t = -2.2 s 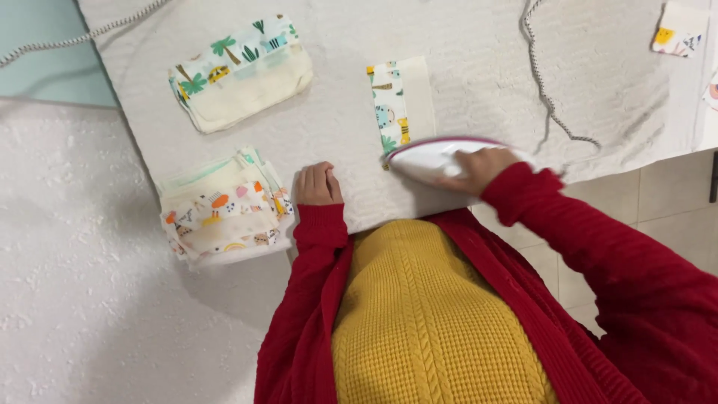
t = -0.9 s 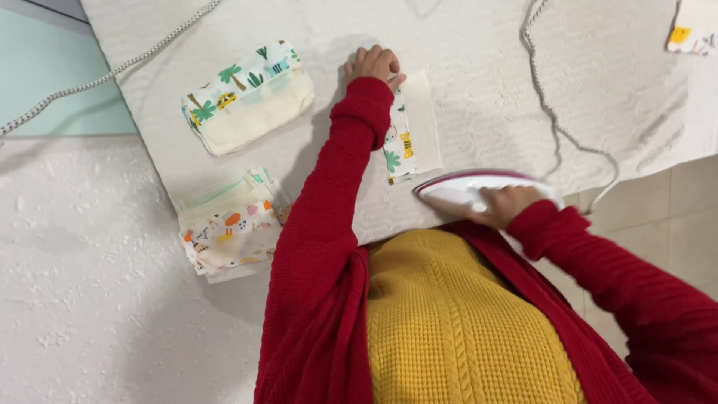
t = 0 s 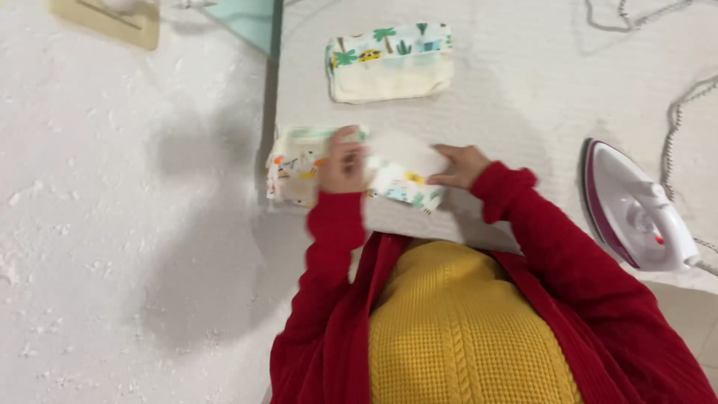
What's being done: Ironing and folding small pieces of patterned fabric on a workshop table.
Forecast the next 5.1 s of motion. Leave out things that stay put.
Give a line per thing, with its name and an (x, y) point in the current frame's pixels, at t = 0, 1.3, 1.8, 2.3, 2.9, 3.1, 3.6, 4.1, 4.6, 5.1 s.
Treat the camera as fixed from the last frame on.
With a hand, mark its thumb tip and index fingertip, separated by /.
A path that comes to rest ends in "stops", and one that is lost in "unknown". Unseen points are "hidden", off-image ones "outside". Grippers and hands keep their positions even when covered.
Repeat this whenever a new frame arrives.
white and purple iron: (637, 209) (637, 209) (623, 190) (546, 196) (539, 122) (527, 153) (510, 213) (523, 126) (518, 130) (509, 206)
jungle-print and cream fabric piece: (404, 172) (300, 187) stops
jungle-print and cream fabric piece: (390, 64) (471, 157) (497, 169) (507, 159) stops
left hand: (365, 151)/(356, 130) (455, 129)/(456, 116) (498, 126)/(498, 121) (436, 120)/(435, 99) (422, 127)/(421, 113) (421, 127)/(421, 113) (420, 125)/(421, 113) (419, 126)/(421, 115) (419, 124)/(422, 114) (415, 120)/(421, 116)
right hand: (428, 184)/(431, 144) (486, 179)/(486, 177) (602, 180)/(637, 164) (513, 217)/(529, 195) (508, 128)/(536, 126) (496, 165)/(515, 159) (481, 236)/(508, 228) (497, 127)/(520, 127) (492, 131)/(521, 132) (479, 218)/(502, 219)

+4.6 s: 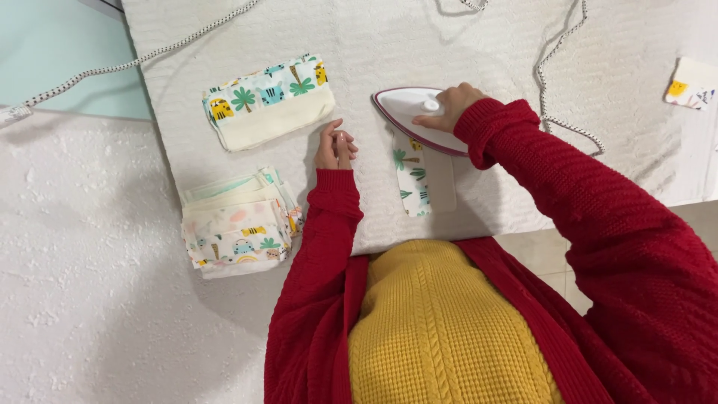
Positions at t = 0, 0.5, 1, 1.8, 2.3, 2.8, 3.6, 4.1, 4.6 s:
white and purple iron: (438, 119) (447, 196) (436, 144) (498, 98) (519, 89) stops
left hand: (341, 134)/(342, 121) (336, 131)/(342, 122) (336, 137)/(341, 126) (385, 121)/(381, 106) (398, 119)/(393, 115) (394, 122)/(397, 116) (388, 133)/(392, 126) (387, 137)/(393, 125) (399, 128)/(398, 112)
right hand: (415, 123)/(446, 114) (423, 213)/(447, 205) (416, 154)/(440, 146) (481, 86)/(511, 83) (417, 118)/(410, 98) (416, 123)/(416, 111) (436, 116)/(433, 115) (456, 123)/(442, 113) (414, 116)/(418, 103)

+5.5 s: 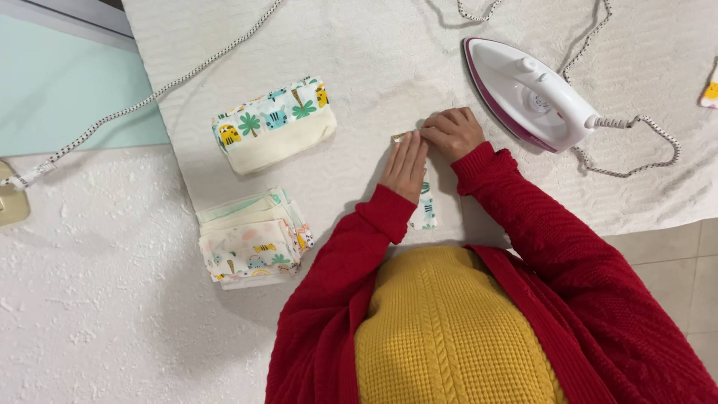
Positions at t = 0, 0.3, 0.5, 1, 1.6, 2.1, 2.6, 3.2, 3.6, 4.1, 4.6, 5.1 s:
white and purple iron: (530, 97) (530, 97) (530, 97) (530, 97) (518, 118) (518, 138) (486, 132) (430, 123) (425, 124) (426, 126) (494, 116) (436, 123)
left hand: (420, 164)/(422, 141) (423, 168)/(416, 137) (426, 161)/(416, 132) (438, 160)/(433, 127) (441, 159)/(440, 127) (442, 157)/(439, 125) (420, 172)/(405, 138) (365, 183)/(358, 174) (357, 184)/(356, 182) stops
right hand: (428, 133)/(424, 129) (436, 132)/(431, 125) (447, 127)/(443, 123) (471, 118)/(461, 112) (508, 114)/(540, 89) (511, 152)/(541, 134) (479, 149)/(504, 127) (415, 139)/(441, 115) (413, 148)/(436, 118) (416, 144)/(441, 117) (485, 130)/(512, 104) (418, 145)/(441, 114)

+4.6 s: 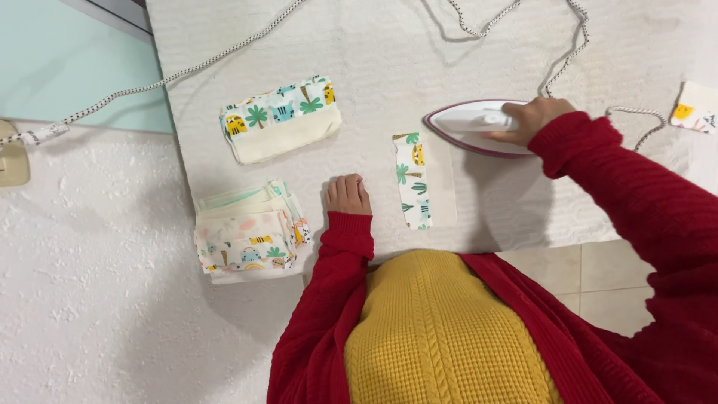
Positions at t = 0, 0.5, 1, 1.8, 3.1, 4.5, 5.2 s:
white and purple iron: (494, 127) (441, 129) (429, 129) (432, 129) (531, 126) stops
jungle-print and cream fabric piece: (425, 180) (425, 180) (425, 180) (425, 180) (435, 177) (407, 173) (410, 177)
left hand: (359, 184)/(358, 181) (361, 185)/(360, 181) (361, 186)/(361, 182) (362, 183)/(362, 180) (422, 140)/(418, 135) (395, 169)/(380, 158) (385, 140)/(387, 135)
right hand: (486, 138)/(509, 117) (423, 147)/(444, 122) (415, 145)/(441, 127) (416, 145)/(441, 125) (445, 161)/(461, 136) (411, 144)/(403, 120) (426, 134)/(425, 130)

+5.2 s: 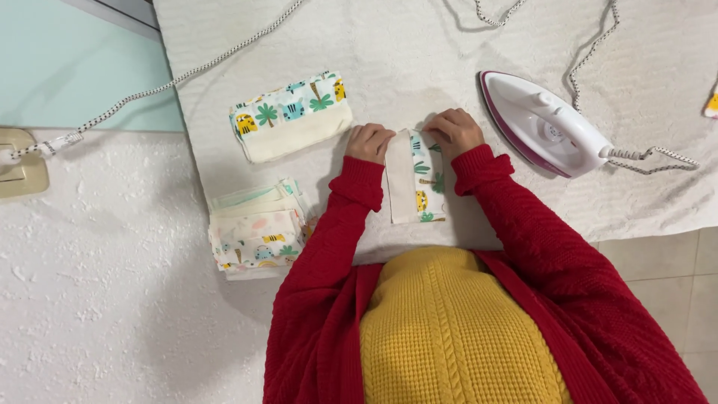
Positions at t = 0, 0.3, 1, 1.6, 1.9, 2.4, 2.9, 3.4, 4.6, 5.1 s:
white and purple iron: (544, 125) (544, 125) (544, 125) (544, 125) (544, 125) (538, 121) (487, 137) (479, 133) (440, 123) (434, 123)
left hand: (388, 139)/(390, 134) (384, 145)/(390, 138) (376, 153)/(394, 134) (397, 157)/(409, 130) (396, 158)/(408, 132) (397, 158)/(408, 132) (396, 156)/(407, 129) (382, 148)/(390, 129) (367, 165)/(356, 143) (362, 180)/(355, 159)
right hand: (431, 132)/(429, 128) (430, 132)/(429, 130) (433, 137)/(429, 134) (437, 142)/(431, 135) (439, 136)/(430, 124) (519, 117)/(551, 83) (470, 155)/(493, 132) (462, 149)/(487, 128) (423, 142)/(448, 120) (415, 140)/(436, 112)

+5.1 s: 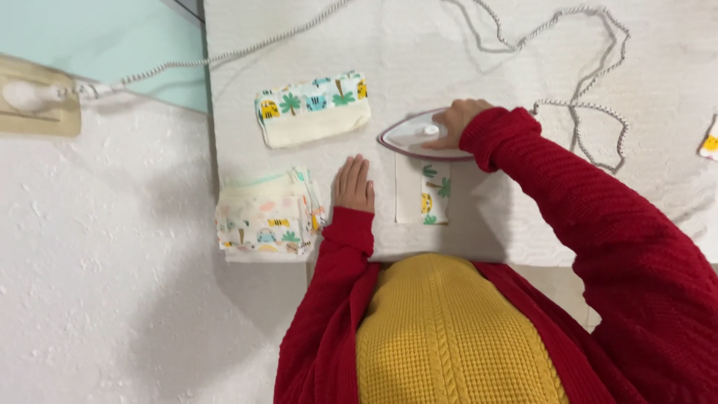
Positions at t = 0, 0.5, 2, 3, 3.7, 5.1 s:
white and purple iron: (442, 134) (438, 138) (454, 112) (452, 111) stops
left hand: (368, 183)/(365, 161) (434, 254)/(429, 221) (415, 219)/(438, 200) (420, 217)/(442, 197) stops
right hand: (423, 148)/(443, 127) (418, 151)/(437, 124) (436, 120)/(451, 91) (436, 119)/(451, 82) stops

